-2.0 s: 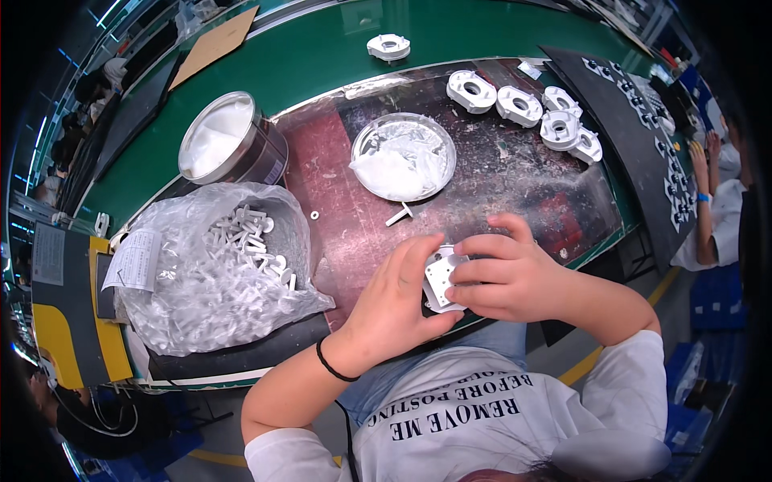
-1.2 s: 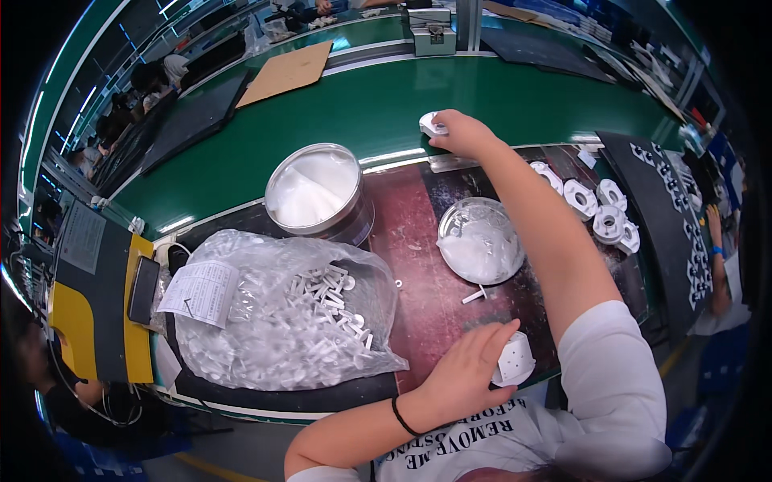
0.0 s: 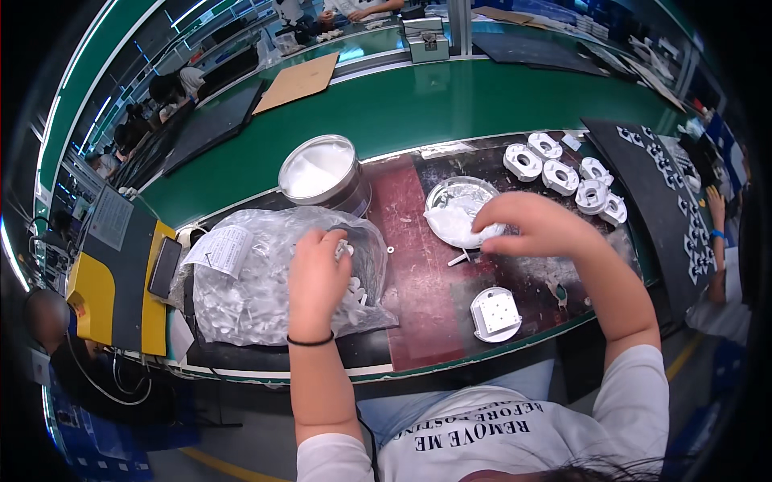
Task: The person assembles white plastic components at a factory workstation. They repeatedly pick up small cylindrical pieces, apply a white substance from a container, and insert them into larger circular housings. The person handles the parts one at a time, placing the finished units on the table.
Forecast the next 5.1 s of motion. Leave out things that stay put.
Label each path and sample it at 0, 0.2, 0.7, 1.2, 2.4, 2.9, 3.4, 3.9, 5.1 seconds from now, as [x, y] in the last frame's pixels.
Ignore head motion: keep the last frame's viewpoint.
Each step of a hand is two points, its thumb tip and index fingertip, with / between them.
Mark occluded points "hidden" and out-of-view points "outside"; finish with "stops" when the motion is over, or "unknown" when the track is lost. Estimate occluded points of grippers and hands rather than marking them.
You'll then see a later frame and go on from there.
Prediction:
white pin with disc head: [343, 248] [348, 251] [447, 244] hidden [535, 210] [495, 230] [502, 229] [498, 234] [504, 236]
left hand: [351, 254]/[350, 244] [342, 247]/[342, 243] [438, 269]/[441, 260] [444, 270]/[450, 255] [453, 279]/[451, 259] [451, 282]/[451, 261] stops
right hand: [490, 248]/[481, 228] [479, 274]/[470, 260] [457, 272]/[451, 264] [453, 246]/[440, 260] [541, 222]/[540, 215] [501, 237]/[498, 229] [513, 236]/[512, 227] [511, 241]/[509, 233] [514, 244]/[512, 238]

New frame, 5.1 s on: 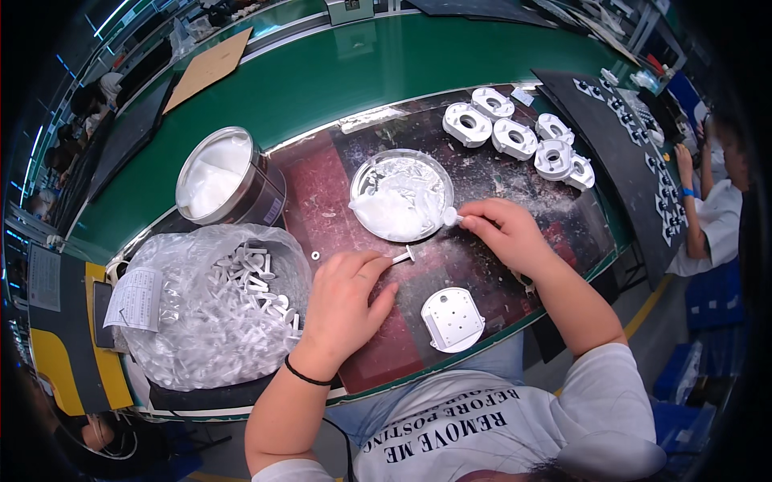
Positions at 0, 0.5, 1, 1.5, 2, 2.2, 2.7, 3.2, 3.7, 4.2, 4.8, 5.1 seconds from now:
white circular housing: [452, 319] [452, 319] [454, 324] [454, 325] [455, 325] [456, 325] [455, 323] [455, 320] [391, 122] [333, 92] [361, 80] [361, 80]
white pin with disc head: [451, 217] [456, 266] [456, 283] [454, 293] [454, 301] [453, 303] [455, 303] [449, 298] [381, 94] [320, 84] [350, 68] [350, 68]
square perforated plate: [456, 321] [456, 321] [458, 322] [458, 323] [459, 325] [459, 326] [459, 323] [460, 320] [391, 113] [332, 86] [364, 72] [364, 72]
left hand: [389, 287]/[388, 262] [421, 331]/[421, 288] [444, 358]/[436, 289] [442, 354]/[438, 291] unknown
right hand: [465, 225]/[461, 218] [465, 266]/[457, 255] [454, 293]/[447, 284] [456, 300]/[447, 290] [457, 302]/[447, 290] [464, 303]/[449, 289] [491, 279]/[467, 287] [489, 274]/[469, 272] [485, 253]/[481, 228] [465, 256]/[458, 232] [490, 214]/[494, 192] [495, 213]/[506, 184]

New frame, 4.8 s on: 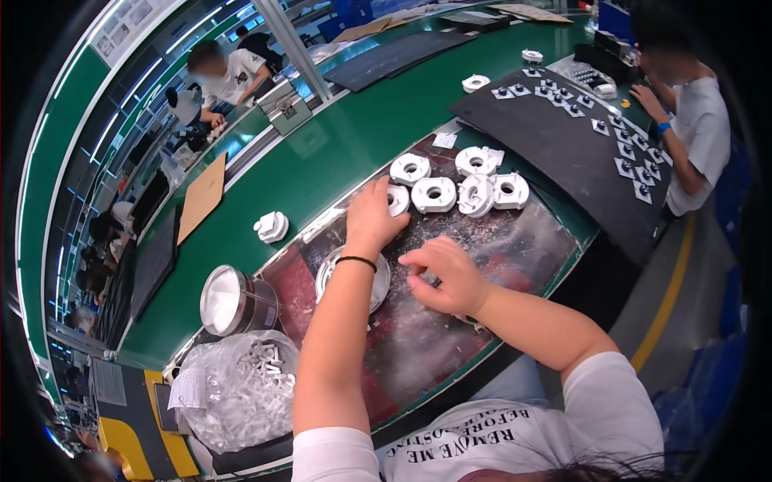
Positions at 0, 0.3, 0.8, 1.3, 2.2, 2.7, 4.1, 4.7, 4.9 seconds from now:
white circular housing: [394, 200] [351, 228] [381, 368] [388, 361] [402, 363] stops
white pin with disc head: [362, 328] [362, 328] [362, 328] [362, 328] [365, 336] [349, 353] [348, 354] [321, 367] [309, 372]
square perforated plate: hidden hidden hidden hidden hidden hidden [605, 222] [476, 327] [412, 368]
left hand: [407, 217]/[382, 178] [360, 239]/[353, 206] [399, 384]/[368, 349] [396, 390]/[372, 381] [362, 343]/[356, 336] [349, 362]/[338, 355] [343, 358]/[336, 344] [393, 393]/[364, 345] [414, 399]/[378, 335]
right hand: [413, 278]/[403, 263] [416, 276]/[408, 254] [414, 291]/[403, 273] [414, 294]/[402, 276] [413, 293]/[401, 282] [559, 201]/[562, 182] [605, 242]/[610, 233] [493, 312]/[486, 303] [419, 348]/[419, 335]

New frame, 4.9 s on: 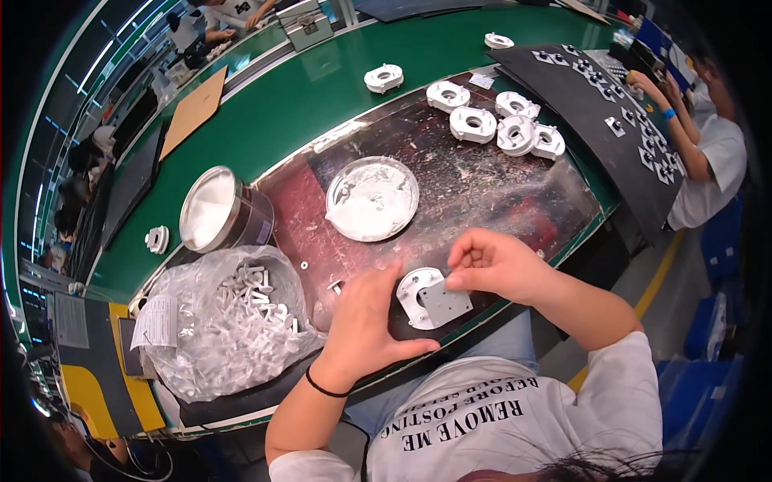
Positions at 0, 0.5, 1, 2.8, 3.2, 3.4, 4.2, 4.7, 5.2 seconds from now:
white circular housing: [422, 296] [435, 299] stops
white pin with disc head: [337, 287] [337, 287] [337, 287] [343, 293] [382, 232] [404, 194] [411, 203] stops
left hand: [430, 343]/[401, 261] [432, 333]/[411, 264] [432, 334]/[421, 273] [348, 289]/[331, 257] [352, 283]/[332, 235] [351, 284]/[341, 244] [357, 287]/[352, 252] [359, 288]/[355, 254] [360, 289]/[357, 256]
right hand: [451, 281]/[449, 266] [433, 280]/[442, 267] [439, 284]/[449, 271] [383, 289]/[357, 278] [411, 233]/[397, 225] [427, 197]/[423, 187] [430, 204]/[429, 197] [431, 205]/[430, 199] [433, 206]/[433, 202]

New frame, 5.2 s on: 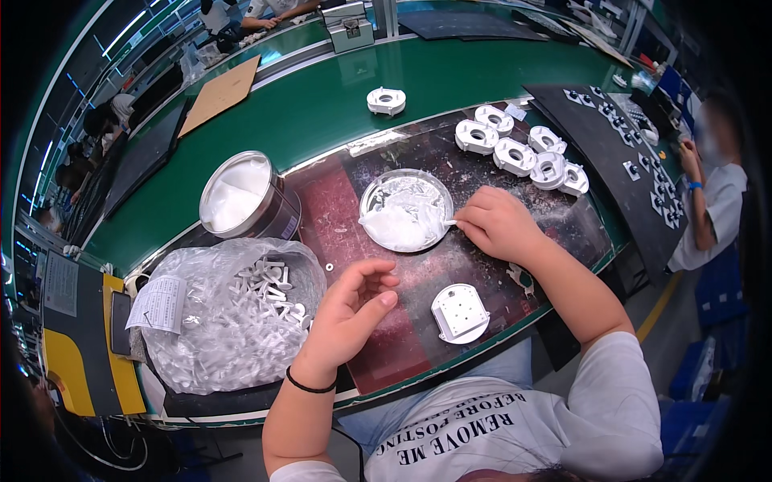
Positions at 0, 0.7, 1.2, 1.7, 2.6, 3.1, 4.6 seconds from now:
white pin with disc head: [449, 223] [456, 237] [454, 282] [455, 285] [506, 189] [491, 198] [462, 283]
left hand: [392, 298]/[390, 265] [397, 304]/[395, 272] [457, 350]/[443, 284] [455, 345]/[444, 287] [331, 144]/[324, 130] [317, 123]/[320, 118] [454, 359]/[402, 287]
right hand: [463, 225]/[463, 222] [467, 251]/[467, 242] [460, 297]/[450, 290] [459, 298]/[450, 291] [464, 235]/[455, 228] [448, 234]/[434, 225] [457, 303]/[447, 291]

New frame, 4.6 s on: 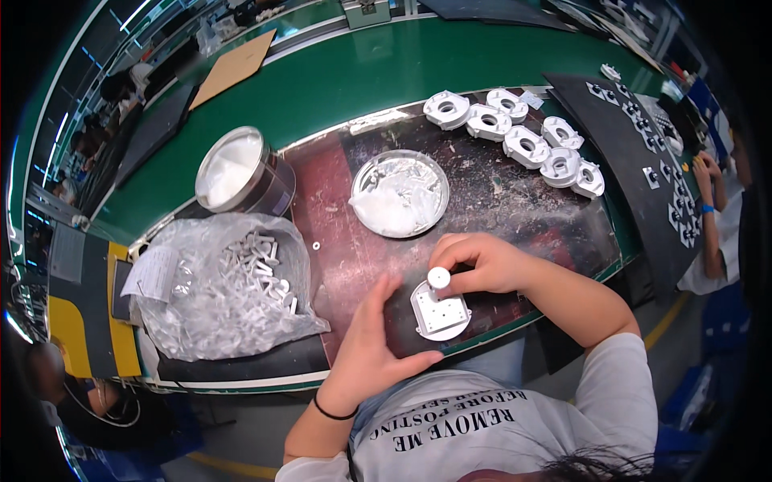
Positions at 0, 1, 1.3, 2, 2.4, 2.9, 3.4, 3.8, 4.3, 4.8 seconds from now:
white circular housing: [440, 311] [438, 314] [438, 311] [353, 91] [288, 116] [288, 116] [288, 116] [288, 116] [288, 116] hidden
white circular housing: [446, 110] [446, 110] [446, 110] [446, 110] [446, 110] [420, 149] [402, 315] [415, 314] stops
white pin with disc head: [439, 278] [431, 287] [430, 290] [344, 78] [359, 59] [359, 59] [359, 59] hidden hidden hidden
square perforated plate: [443, 311] [439, 314] [438, 311] [352, 87] [368, 68] [368, 68] [368, 68] hidden hidden hidden
left hand: [432, 353]/[385, 273] [453, 343]/[412, 265] [454, 344]/[410, 265] [360, 107]/[312, 82] [443, 125]/[427, 67] [433, 194]/[416, 117] [413, 340]/[392, 304] [419, 352]/[401, 309] [414, 356]/[394, 302] [410, 351]/[388, 299]
right hand: [443, 296]/[434, 282] [451, 291]/[435, 279] [476, 245]/[450, 238] [465, 223]/[452, 218] [477, 221]/[462, 216] [493, 206]/[481, 200] [485, 222]/[471, 220] [471, 215]/[459, 213] [636, 172]/[641, 160] [640, 182]/[649, 180]

